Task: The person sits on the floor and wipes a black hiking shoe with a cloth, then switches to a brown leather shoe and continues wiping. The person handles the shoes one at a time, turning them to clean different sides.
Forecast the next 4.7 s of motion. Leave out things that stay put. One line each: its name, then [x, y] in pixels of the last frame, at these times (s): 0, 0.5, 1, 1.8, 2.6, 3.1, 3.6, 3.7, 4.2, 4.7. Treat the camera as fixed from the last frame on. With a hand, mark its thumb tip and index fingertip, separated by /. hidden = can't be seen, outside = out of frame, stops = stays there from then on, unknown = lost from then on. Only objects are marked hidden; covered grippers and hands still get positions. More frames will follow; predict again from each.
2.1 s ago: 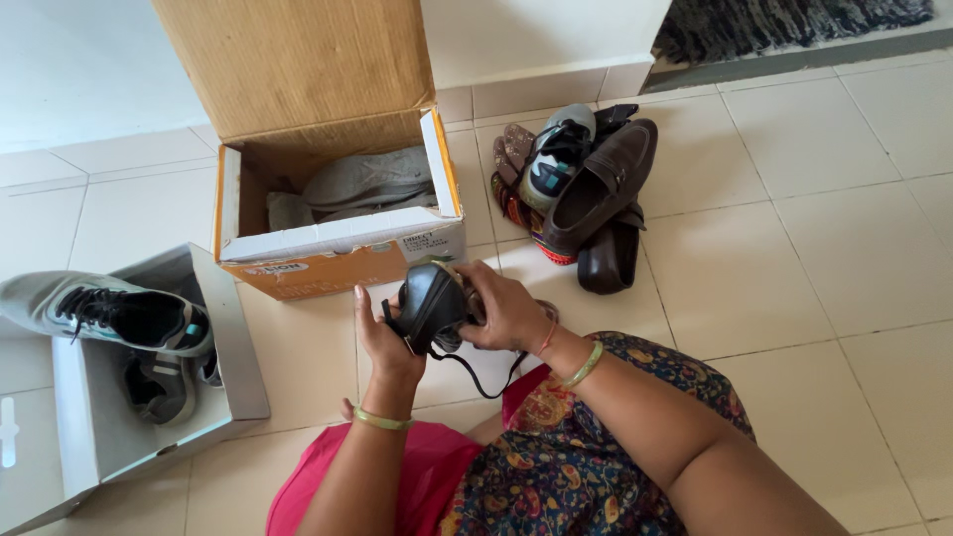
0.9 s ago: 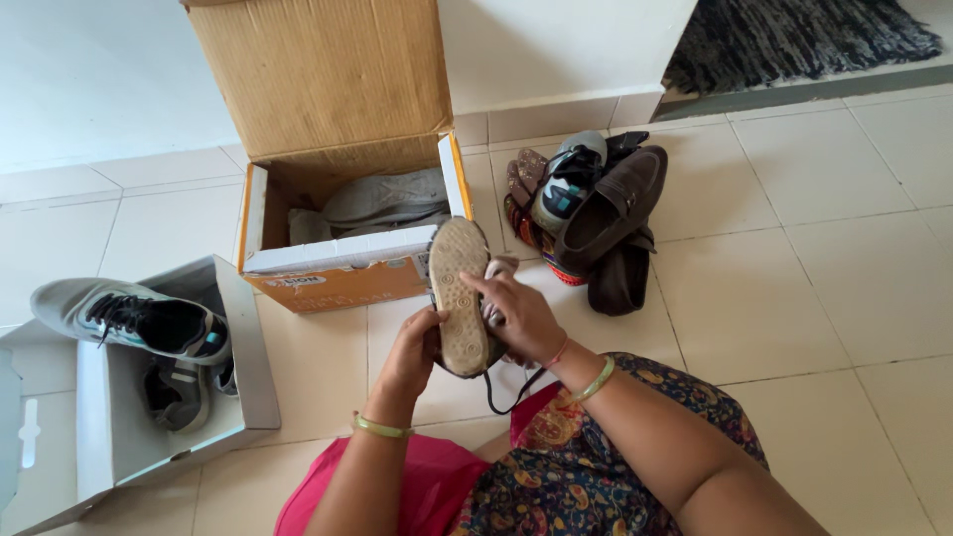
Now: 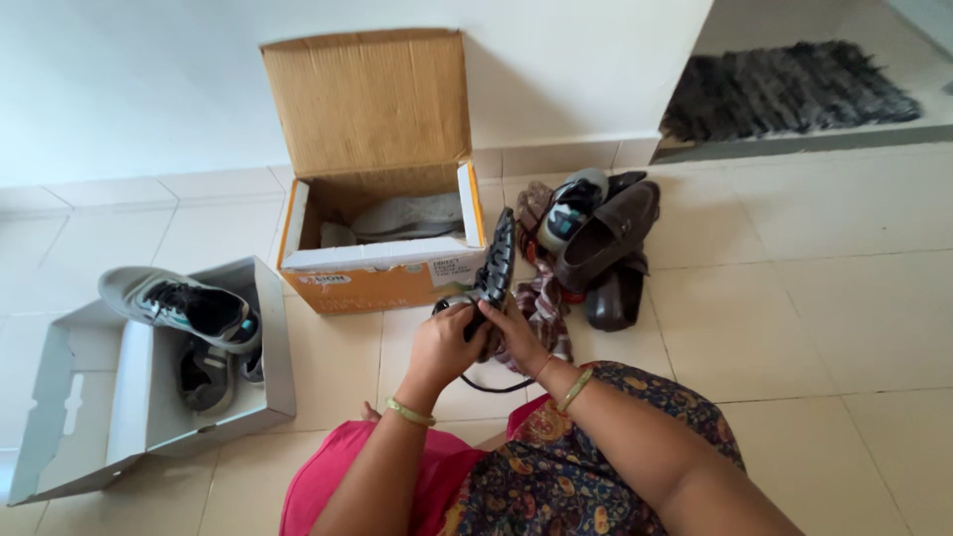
black strappy lace-up sandal: [491, 275] [513, 295] [459, 318] [511, 328] [437, 382] [468, 391] [472, 397] [472, 394] stops
left hand: [487, 325]/[478, 315] [375, 348]/[366, 345] [404, 343]/[409, 336] [463, 386]/[446, 349] [375, 343]/[372, 332] [426, 323]/[437, 318] [451, 334]/[452, 322] [442, 330]/[450, 328] [443, 331]/[446, 324] [434, 336]/[442, 327]
right hand: [486, 302]/[482, 288] [523, 291]/[499, 289] [461, 314]/[439, 317] [495, 356]/[481, 347] [484, 500]/[456, 476] [483, 358]/[467, 327] [480, 357]/[479, 352] [483, 358]/[484, 353] [464, 375]/[470, 355] [470, 318]/[471, 311]

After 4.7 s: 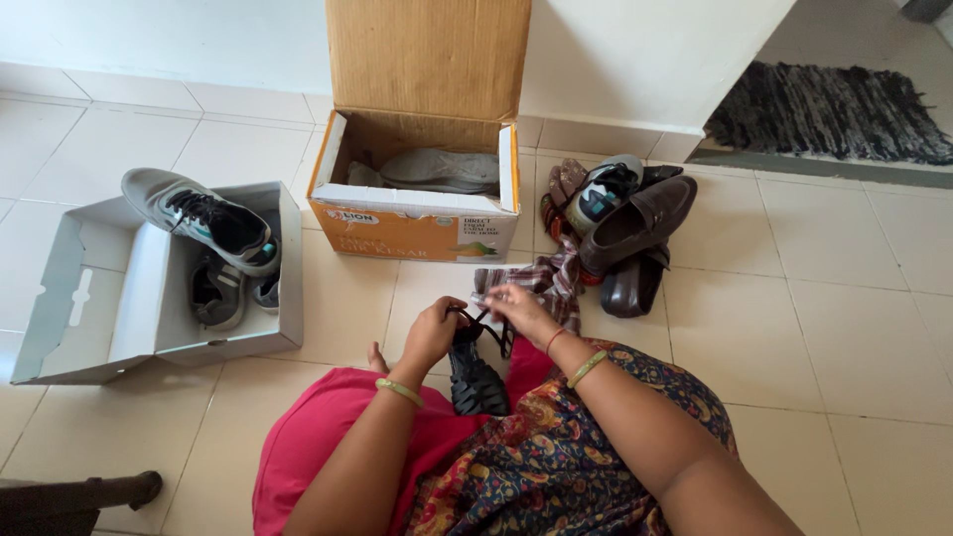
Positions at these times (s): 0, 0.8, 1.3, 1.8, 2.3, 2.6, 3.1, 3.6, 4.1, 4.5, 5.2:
black strappy lace-up sandal: [475, 372] [471, 372] [467, 369] [455, 367] [464, 370] [469, 372] [468, 365] [467, 365] [461, 363] stops
left hand: [454, 312]/[462, 306] [446, 288]/[448, 305] [410, 280]/[419, 297] [343, 272]/[363, 285] [400, 306]/[377, 291] [445, 346]/[439, 318] [446, 313]/[444, 311] [443, 310]/[429, 315] [401, 273]/[399, 292] [441, 287]/[451, 281] [443, 289]/[449, 287]
right hand: [489, 302]/[490, 296] [482, 316]/[488, 316] [474, 299]/[475, 297] [492, 283]/[500, 246] [493, 344]/[500, 318] [483, 334]/[476, 304] [480, 323]/[480, 314] [492, 329]/[489, 325] [500, 311]/[505, 308] [501, 277]/[497, 270] [474, 305]/[471, 284]

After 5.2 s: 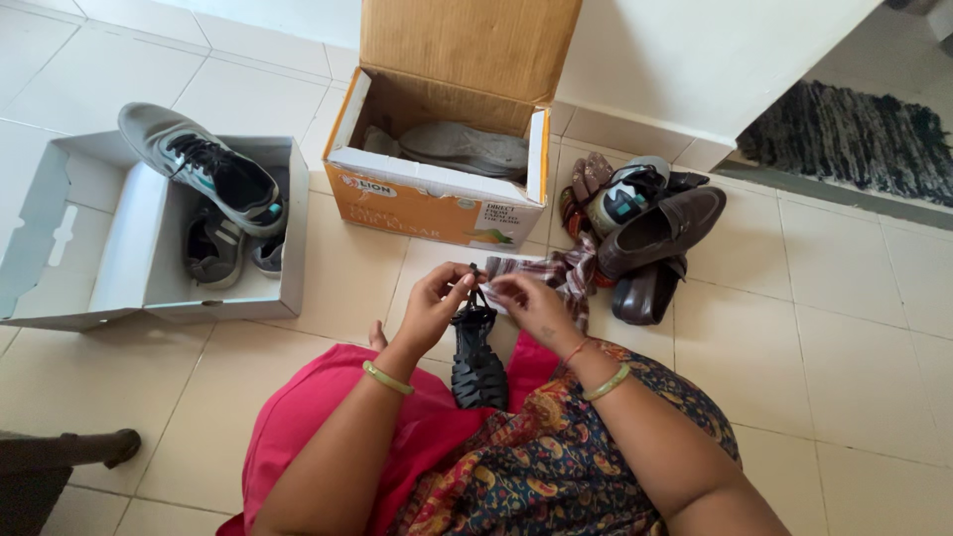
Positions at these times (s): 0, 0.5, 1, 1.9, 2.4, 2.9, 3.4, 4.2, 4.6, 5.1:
black strappy lace-up sandal: [476, 360] [474, 360] [474, 356] [478, 355] [478, 355] [465, 341] stops
left hand: [470, 280]/[476, 278] [454, 270]/[467, 271] [389, 239]/[375, 213] [466, 328]/[470, 297] [479, 329]/[470, 324] [466, 314]/[467, 309] [469, 329]/[464, 320] [476, 290]/[465, 297] [450, 277]/[446, 284] [466, 318]/[451, 303]
right hand: [496, 300]/[496, 277] [480, 313]/[489, 308] [525, 268]/[520, 282] [499, 332]/[491, 304] [495, 304]/[491, 303] [498, 330]/[494, 326] [494, 334]/[492, 329] [478, 326]/[472, 326] [528, 261]/[512, 265] [498, 297]/[493, 298]

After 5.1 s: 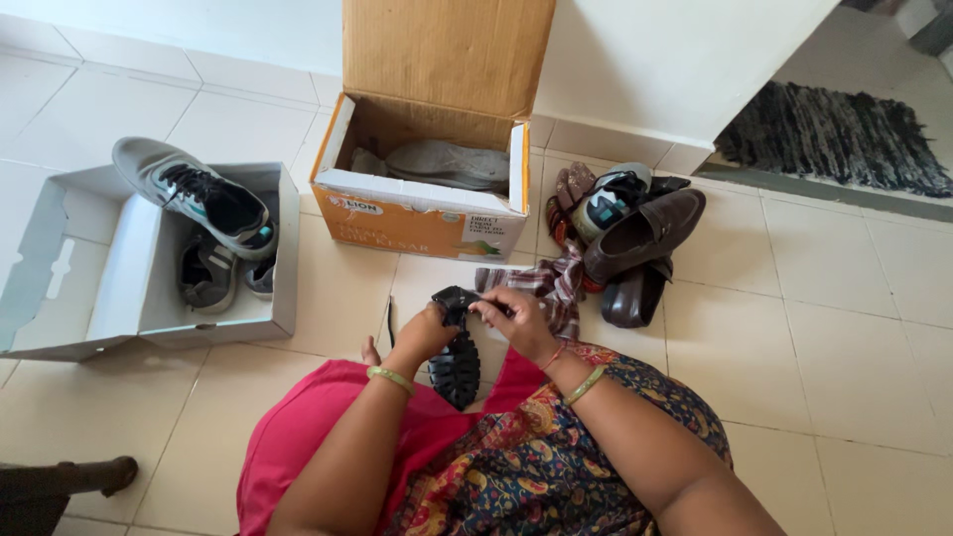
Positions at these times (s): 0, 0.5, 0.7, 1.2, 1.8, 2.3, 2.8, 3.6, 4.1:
left hand: [456, 331]/[440, 317] [461, 310]/[452, 305] [456, 305]/[446, 303] [470, 319]/[463, 315] [468, 317]/[464, 302] [469, 317]/[465, 306] [460, 306]/[450, 301] [479, 313]/[462, 319] [481, 322]/[473, 319]
right hand: [481, 307]/[477, 308] [514, 279]/[510, 259] [503, 283]/[512, 259] [476, 327]/[472, 298] [469, 330]/[473, 320] [475, 320]/[476, 308] [477, 327]/[473, 303] [468, 331]/[472, 317] [510, 341]/[513, 339]

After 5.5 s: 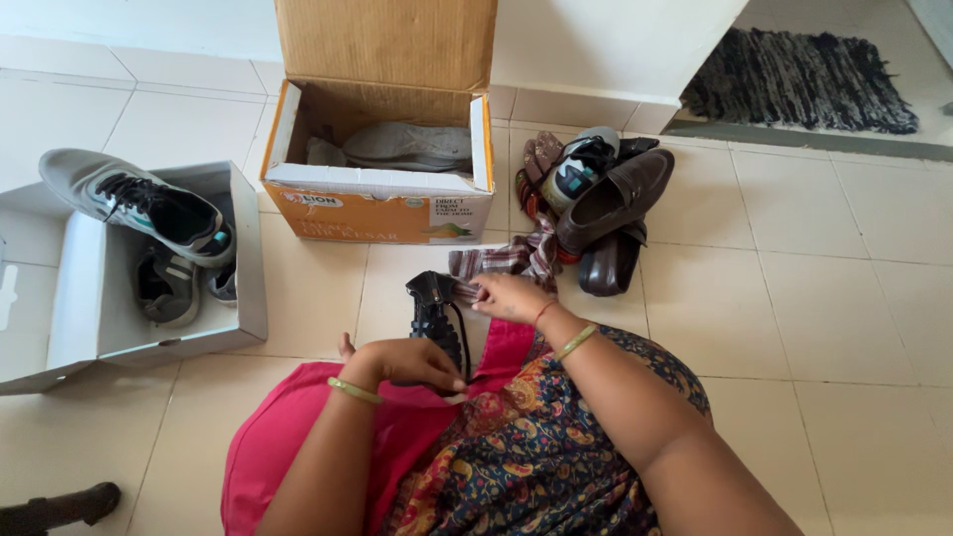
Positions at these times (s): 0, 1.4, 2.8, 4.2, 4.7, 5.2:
black strappy lace-up sandal: [438, 325] [440, 321] [422, 323] [451, 347] [449, 350] [437, 348]
maroon and white plaid cloth: [509, 264] [509, 264] [512, 273] [473, 360] [479, 362] [480, 366]
left hand: [460, 390]/[461, 386] [405, 264]/[443, 254] [354, 261]/[409, 254] [423, 271]/[458, 283] [420, 274]/[453, 284] [409, 270]/[453, 284]
right hand: [474, 310]/[471, 288] [486, 248]/[480, 240] [554, 272]/[558, 256] [448, 304]/[436, 293] [450, 314]/[441, 308] [452, 332]/[448, 332]

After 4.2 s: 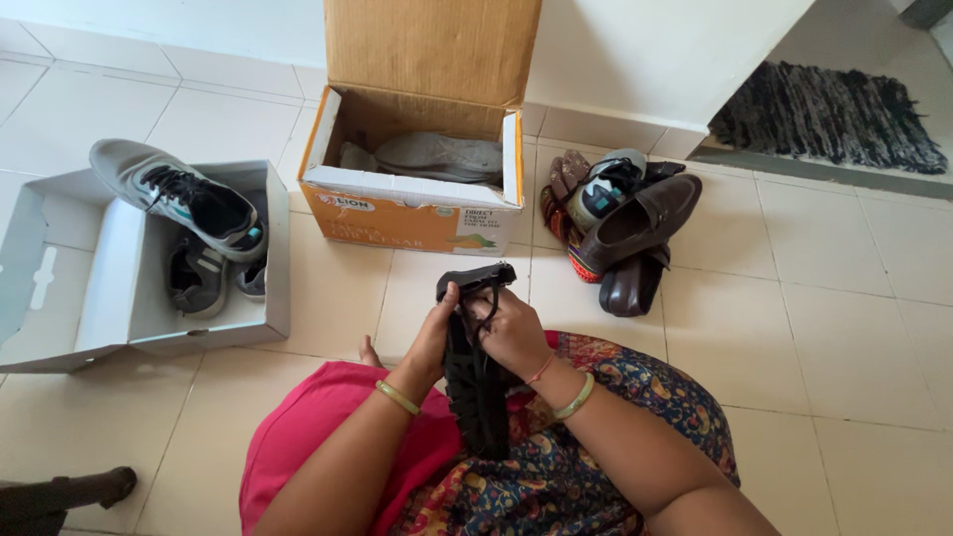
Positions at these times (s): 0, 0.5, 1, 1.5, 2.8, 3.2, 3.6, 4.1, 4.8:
black strappy lace-up sandal: [474, 360] [471, 363] [460, 360] [462, 356] [448, 348] [450, 344] [463, 357] stops
maroon and white plaid cloth: [509, 378] [511, 383] [511, 385] [516, 381] [468, 346] [489, 366] [497, 382] stops
left hand: [451, 282]/[484, 296] [447, 284]/[479, 297] [438, 279]/[479, 297] [429, 272]/[466, 287] [431, 274]/[452, 277] [421, 270]/[447, 274] [446, 284]/[463, 287] [445, 284]/[468, 286] [436, 276]/[457, 291]
right hand: [475, 316]/[464, 305] [477, 328]/[469, 321] [477, 345]/[473, 345] [478, 336]/[470, 328] [450, 354]/[450, 324] [470, 319]/[465, 297] [472, 330]/[461, 314] [469, 333]/[458, 298] [468, 340]/[455, 324]

